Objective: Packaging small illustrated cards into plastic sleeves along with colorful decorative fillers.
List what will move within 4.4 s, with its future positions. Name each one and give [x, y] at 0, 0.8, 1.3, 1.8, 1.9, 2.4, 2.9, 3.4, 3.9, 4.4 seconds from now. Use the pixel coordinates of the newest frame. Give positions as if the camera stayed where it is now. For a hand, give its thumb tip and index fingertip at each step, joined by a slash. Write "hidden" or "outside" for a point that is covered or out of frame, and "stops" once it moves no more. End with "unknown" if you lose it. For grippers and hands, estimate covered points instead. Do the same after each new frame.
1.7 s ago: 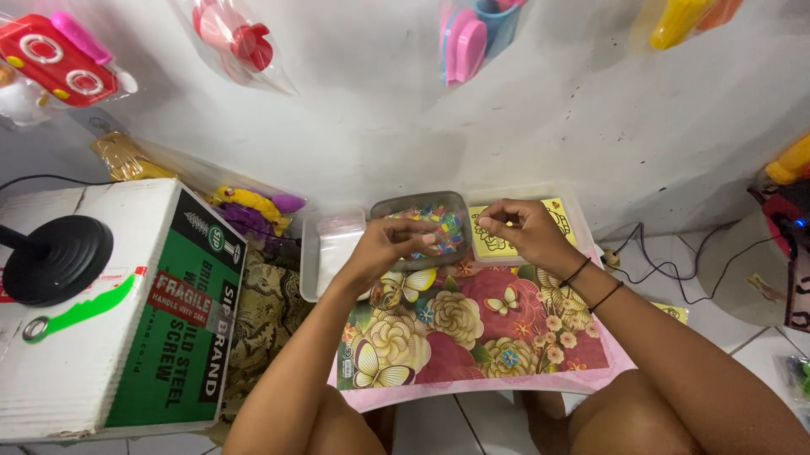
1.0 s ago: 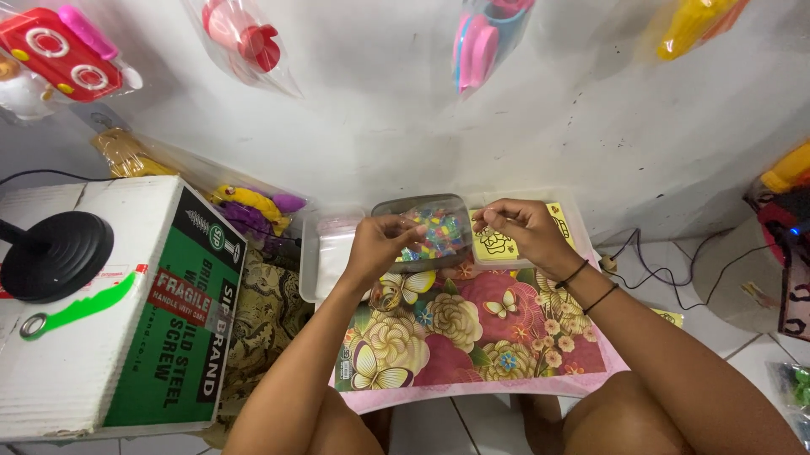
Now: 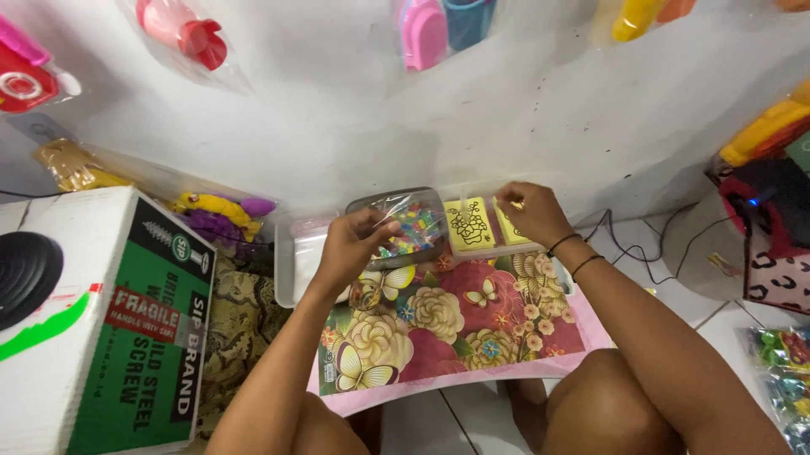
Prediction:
clear plastic sleeve: [405, 217] [402, 217] [399, 216] [386, 213] [385, 214] [389, 217] [404, 218] [413, 223] [412, 224] [406, 217]
yellow card with flower drawing: [470, 225] [472, 220] [471, 218] [480, 186] [483, 183] [479, 177] [474, 179] [471, 185] [468, 190] [473, 181]
right hand: [497, 204]/[496, 199] [479, 234]/[496, 230] [484, 227]/[496, 224] [495, 204]/[504, 144] [497, 196]/[504, 144] [495, 187]/[511, 145] [495, 179]/[514, 149] [495, 175]/[512, 155] [490, 179]/[506, 160] [500, 171]/[519, 160]

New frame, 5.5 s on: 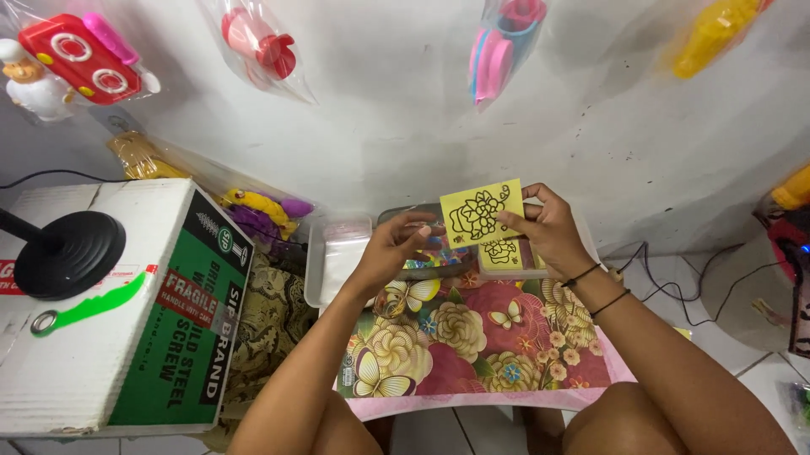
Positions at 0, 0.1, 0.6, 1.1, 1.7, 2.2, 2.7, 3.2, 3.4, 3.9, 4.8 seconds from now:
clear plastic sleeve: [453, 225] [453, 225] [458, 224] [460, 224] [463, 229] [461, 230] [458, 230] [450, 222] [450, 223] [422, 197] [420, 203]
yellow card with flower drawing: [482, 212] [483, 210] [460, 222] [455, 225] [456, 229] [454, 231] [448, 231] [437, 223] [437, 223] [407, 204] [408, 207]
left hand: [425, 229]/[433, 216] [426, 231]/[434, 221] [430, 242]/[431, 227] [432, 243]/[432, 230] [436, 246]/[436, 230] [437, 250]/[439, 238] [438, 249]/[438, 239] [435, 239]/[429, 230] [431, 238]/[425, 228] [399, 220]/[395, 208] [400, 223]/[396, 206]
right hand: [500, 214]/[512, 203] [504, 209]/[512, 205] [501, 217]/[497, 204] [497, 223]/[496, 209] [490, 226]/[495, 218] [488, 228]/[493, 217] [489, 223]/[486, 214] [489, 224]/[480, 213] [488, 225]/[477, 214] [504, 212]/[493, 208] [461, 265]/[457, 258]

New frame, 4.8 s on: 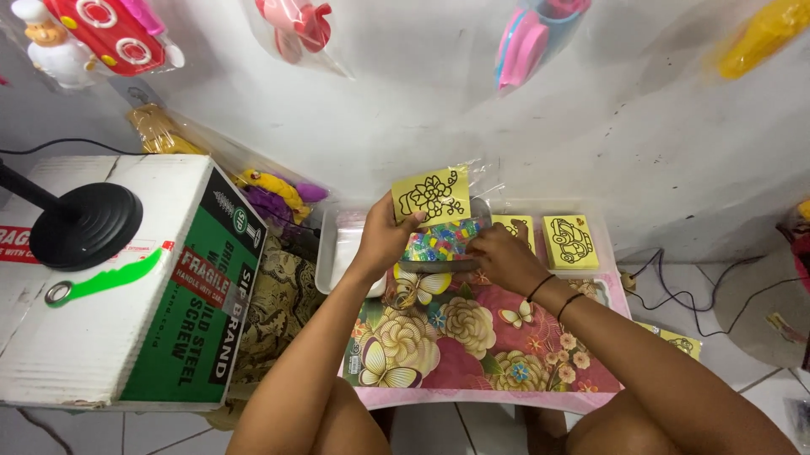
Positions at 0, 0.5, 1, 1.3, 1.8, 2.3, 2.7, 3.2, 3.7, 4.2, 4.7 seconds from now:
clear plastic sleeve: [443, 193] [452, 197] [457, 198] [462, 208] [481, 223] [500, 248] [497, 256] stops
yellow card with flower drawing: [430, 197] [436, 199] [441, 200] [446, 208] [467, 224] [485, 247] [483, 257] stops
strip of colorful filler packets: hidden [499, 210] [531, 196] [517, 204] [494, 212] [487, 234] [480, 236] [478, 231] stops
left hand: [421, 213]/[418, 195] [426, 215]/[424, 197] [431, 217]/[428, 200] [437, 220]/[435, 207] [454, 238]/[452, 227] [468, 262]/[470, 251] [466, 253]/[464, 261] [464, 252]/[467, 257] [464, 250]/[466, 257] [465, 250]/[467, 255] [479, 255]/[454, 272]
right hand: [477, 259]/[473, 252] [525, 212]/[519, 204] [551, 197]/[546, 187] [540, 201]/[534, 194] [513, 215]/[522, 206] [509, 234]/[508, 237] [499, 236]/[508, 247] [498, 237]/[506, 244] [501, 238]/[503, 240] [498, 237]/[506, 238] [498, 232]/[500, 234]

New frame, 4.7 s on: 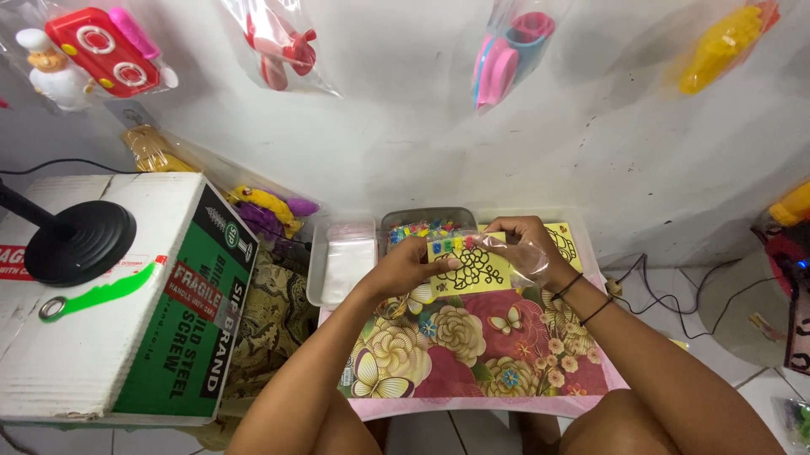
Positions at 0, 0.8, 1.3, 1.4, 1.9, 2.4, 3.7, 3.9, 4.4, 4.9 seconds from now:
clear plastic sleeve: [482, 263] [473, 247] [449, 212] [438, 206] [446, 218] [445, 221] stops
yellow card with flower drawing: [468, 264] [459, 252] [433, 219] [423, 213] [432, 223] [433, 225] stops
strip of colorful filler packets: [454, 244] [444, 235] [412, 208] [401, 201] [414, 208] [417, 212] stops
left hand: [460, 263]/[436, 280] [443, 252]/[444, 259] [421, 223]/[418, 233] [411, 216]/[408, 226] [418, 225]/[414, 232] [418, 228]/[416, 235] [424, 229]/[419, 237] stops
right hand: [478, 240]/[480, 243] [490, 235]/[493, 242] [503, 212]/[496, 224] [493, 225]/[490, 232] [428, 305]/[403, 287] [416, 309]/[411, 305] [454, 304]/[456, 304] [471, 312]/[467, 310] [480, 306]/[476, 306] [478, 302]/[468, 299]

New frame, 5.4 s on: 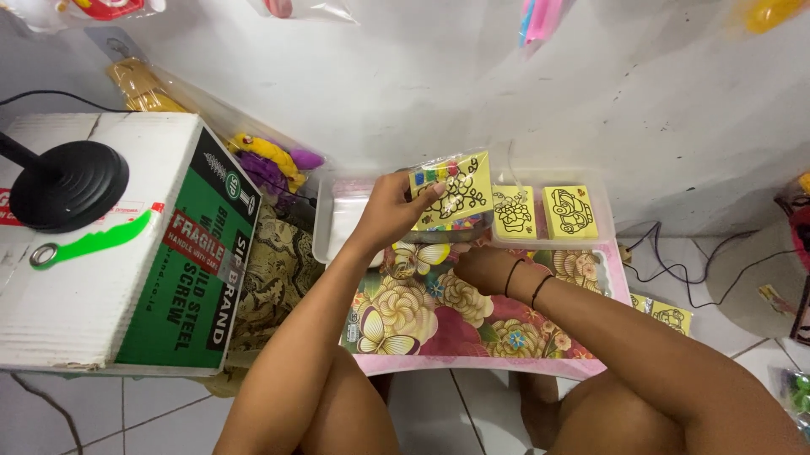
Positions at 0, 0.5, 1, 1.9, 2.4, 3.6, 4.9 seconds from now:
right hand: [482, 276]/[472, 273] [484, 277]/[470, 266] [484, 276]/[469, 266] [470, 289]/[471, 288] [465, 286]/[468, 283] [473, 273]/[467, 266] [474, 264]/[461, 263]

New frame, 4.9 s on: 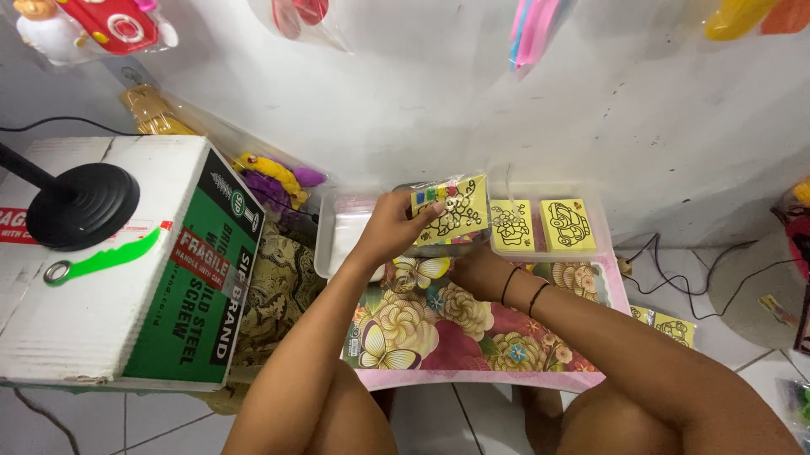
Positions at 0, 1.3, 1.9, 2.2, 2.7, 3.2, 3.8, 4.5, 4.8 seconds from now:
clear plastic sleeve: [462, 207] [460, 202] [486, 217] [495, 224] stops
yellow card with flower drawing: [449, 210] [446, 205] [470, 219] [479, 225] stops
strip of colorful filler packets: [437, 193] [428, 186] [452, 199] [464, 202] [465, 200] [463, 204] stops
left hand: [437, 209]/[429, 216] [433, 202]/[432, 209] [452, 215]/[452, 222] [469, 221]/[468, 226] [471, 236]/[472, 241] [474, 228]/[477, 234] [465, 221]/[469, 226] stops
right hand: [476, 273]/[462, 273] [542, 191]/[543, 180] [508, 219]/[508, 202] [507, 228]/[504, 216] [508, 216]/[509, 210] [502, 222]/[503, 211] [510, 212]/[509, 201] [506, 215]/[496, 210] [504, 216]/[492, 213]

